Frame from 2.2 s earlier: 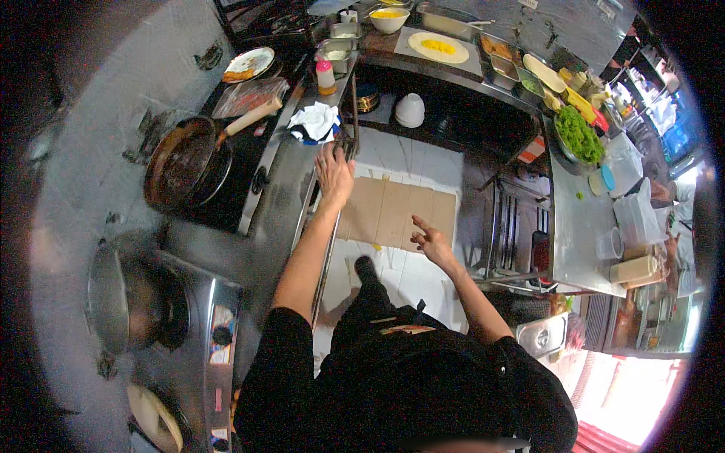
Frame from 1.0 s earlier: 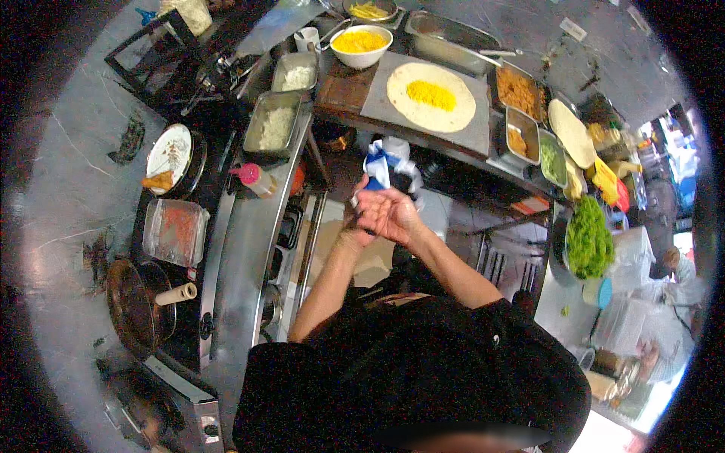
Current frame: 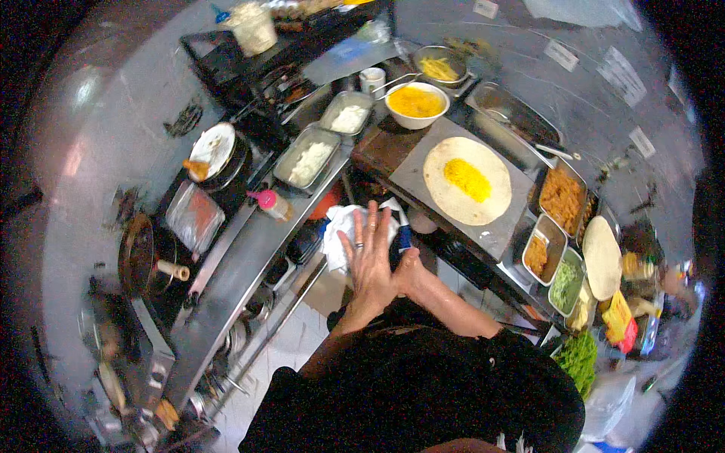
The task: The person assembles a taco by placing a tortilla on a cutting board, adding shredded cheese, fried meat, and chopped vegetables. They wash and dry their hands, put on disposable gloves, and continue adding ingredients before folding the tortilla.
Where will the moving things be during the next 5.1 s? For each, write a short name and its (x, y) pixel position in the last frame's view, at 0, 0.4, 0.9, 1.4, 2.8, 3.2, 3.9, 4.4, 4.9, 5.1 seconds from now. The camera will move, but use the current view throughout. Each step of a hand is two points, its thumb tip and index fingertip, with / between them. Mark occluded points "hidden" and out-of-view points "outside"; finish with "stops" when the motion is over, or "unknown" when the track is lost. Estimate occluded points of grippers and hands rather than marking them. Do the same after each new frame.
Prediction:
white and blue cloth: (353, 232) (243, 262) stops
clear plastic glove: hidden hidden hidden hidden (370, 65) (377, 55) (375, 61) (377, 60) (398, 57) (398, 51)
left hand: (407, 247)/(380, 209) (266, 263)/(246, 256) (288, 239)/(287, 233) (326, 164)/(326, 159) (372, 37)/(364, 36) (376, 30)/(375, 32) (372, 37)/(372, 40) (371, 37)/(369, 39) (389, 24)/(389, 23) (382, 12)/(380, 10)
right hand: (382, 235)/(371, 218) (332, 273)/(326, 275) (420, 70)/(429, 70) (399, 37)/(405, 35) (390, 40)/(393, 36) (385, 38)/(388, 39) (381, 35)/(385, 39) (378, 34)/(387, 42) (382, 35)/(387, 38) (379, 32)/(381, 37)

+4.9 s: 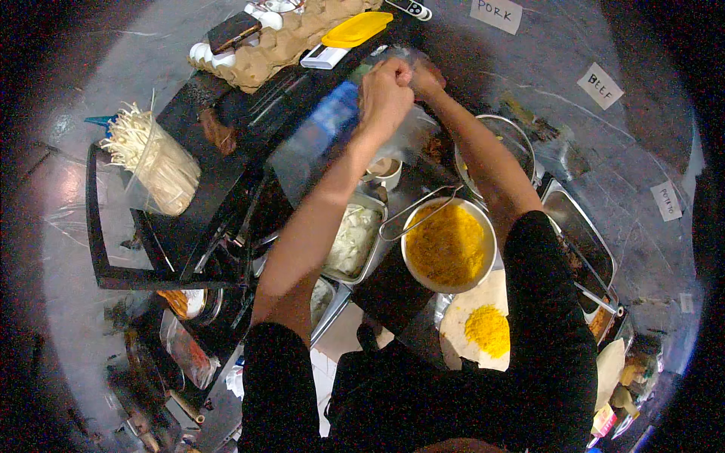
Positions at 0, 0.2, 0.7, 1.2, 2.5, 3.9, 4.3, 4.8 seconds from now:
clear plastic glove: (402, 125) (404, 127) (392, 105) (459, 401) outside outside (524, 431) (522, 425)
clear plastic glove: hidden hidden (361, 275) (333, 449) hidden hidden hidden hidden
left hand: (388, 82)/(388, 77) (377, 79)/(372, 71) (277, 156)/(298, 98) (313, 432)/(314, 426) outside outside (494, 452)/(504, 448) (507, 446)/(513, 439)
right hand: (374, 76)/(383, 78) (370, 75)/(373, 80) (557, 115)/(469, 119) (527, 424)/(520, 414) outside outside/(502, 443) (556, 432)/(543, 408) (550, 429)/(550, 389)

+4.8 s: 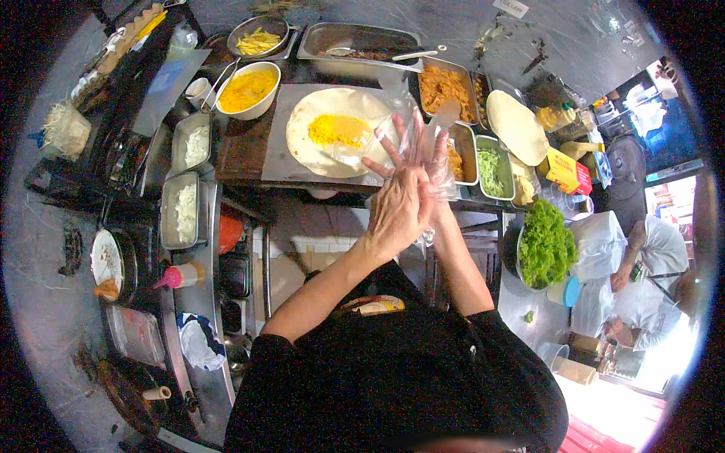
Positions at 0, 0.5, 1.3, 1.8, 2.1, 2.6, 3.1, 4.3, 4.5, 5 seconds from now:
clear plastic glove: (416, 153) (427, 164) (421, 167) (463, 152) (474, 150) (460, 151) (491, 172) hidden hidden hidden
clear plastic glove: hidden hidden hidden hidden hidden hidden hidden (329, 194) (327, 198) (319, 221)
left hand: (427, 187)/(422, 171) (459, 204)/(459, 186) (446, 219)/(458, 207) (432, 199)/(418, 180) (441, 170)/(431, 168) (480, 204)/(498, 195) (446, 225)/(431, 227) (273, 230)/(295, 218) (275, 238)/(296, 231) (282, 256)/(293, 252)
right hand: (452, 136)/(415, 112) (476, 176)/(443, 143) (456, 147)/(441, 131) (520, 151)/(509, 119) (526, 162)/(522, 126) (513, 147)/(508, 115) (533, 161)/(546, 141) (358, 185)/(354, 183) (357, 181)/(354, 181) (338, 201)/(340, 198)

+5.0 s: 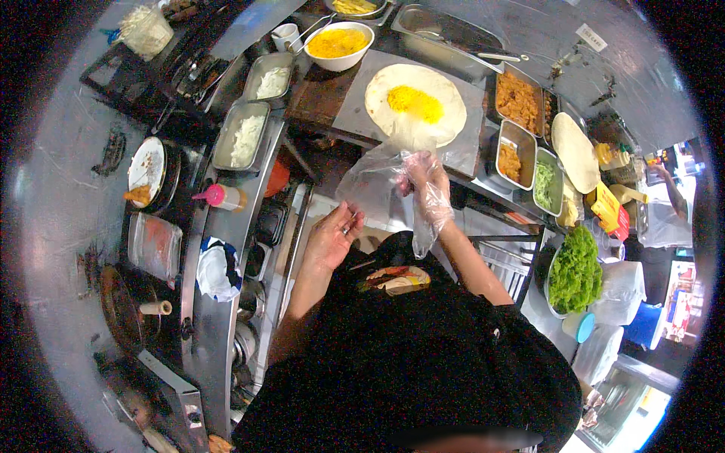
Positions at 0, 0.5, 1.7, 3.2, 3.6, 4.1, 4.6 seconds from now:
clear plastic glove: (383, 176) (338, 201) (349, 180) (342, 173) (348, 195) (341, 189) (324, 193)
left hand: (336, 200)/(347, 201) (330, 204)/(331, 203) (333, 230)/(329, 197) (324, 177)/(330, 156) (350, 184)/(361, 180) (324, 173)/(343, 165) (284, 182)/(318, 154)
right hand: (408, 160)/(409, 159) (395, 197)/(405, 194) (372, 203)/(383, 199) (344, 209)/(349, 204) (347, 194)/(348, 201) (347, 213)/(351, 199) (363, 191)/(362, 205)

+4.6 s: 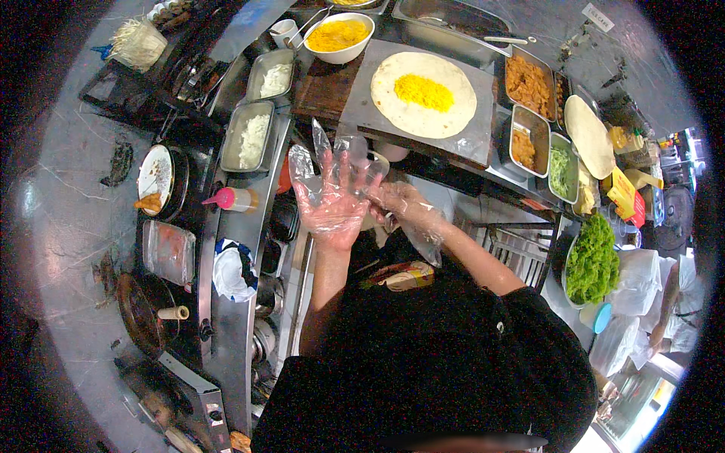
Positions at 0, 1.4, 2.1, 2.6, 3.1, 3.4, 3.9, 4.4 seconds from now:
clear plastic glove: (334, 190) (353, 192) (351, 183) (317, 180) (335, 168) (342, 178) (304, 166) (307, 166)
left hand: (292, 182)/(325, 151) (342, 176)/(368, 170) (323, 172)/(337, 151) (267, 169)/(296, 132) (318, 161)/(323, 135) (309, 157)/(356, 137) (264, 148)/(280, 138) (317, 130)/(286, 129)
right hand: (374, 187)/(374, 200) (346, 198)/(351, 197) (343, 219)/(346, 209) (348, 214)/(344, 208) (332, 180)/(328, 170) (330, 217)/(324, 201) (350, 205)/(348, 192) (334, 185)/(335, 181)

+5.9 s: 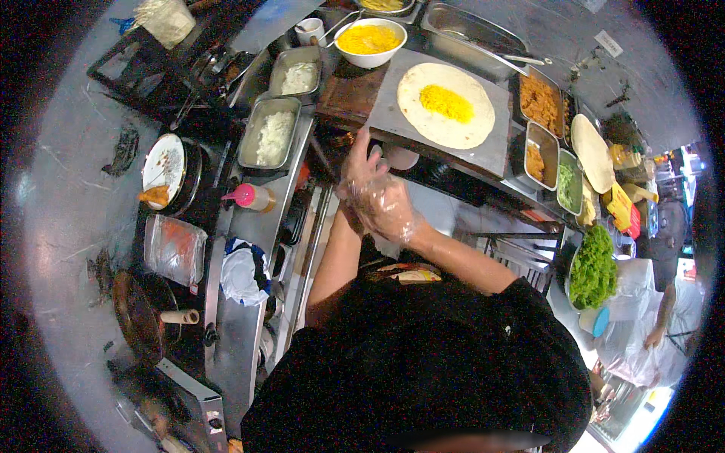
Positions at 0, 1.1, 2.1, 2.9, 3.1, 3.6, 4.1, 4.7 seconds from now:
clear plastic glove: (360, 170) (331, 137) hidden hidden hidden hidden hidden hidden
left hand: (360, 134)/(361, 128) (352, 99)/(316, 90) (254, 84)/(215, 108) (77, 212)/(58, 202) (138, 187)/(141, 180) (153, 196)/(156, 193) (161, 202)/(160, 193) (155, 195)/(156, 176)
right hand: (355, 198)/(355, 188) (372, 183)/(367, 172) (331, 171)/(317, 146) (240, 179)/(248, 175) (256, 157)/(270, 157) (258, 170)/(267, 163) (252, 177)/(261, 167) (174, 191)/(177, 182)

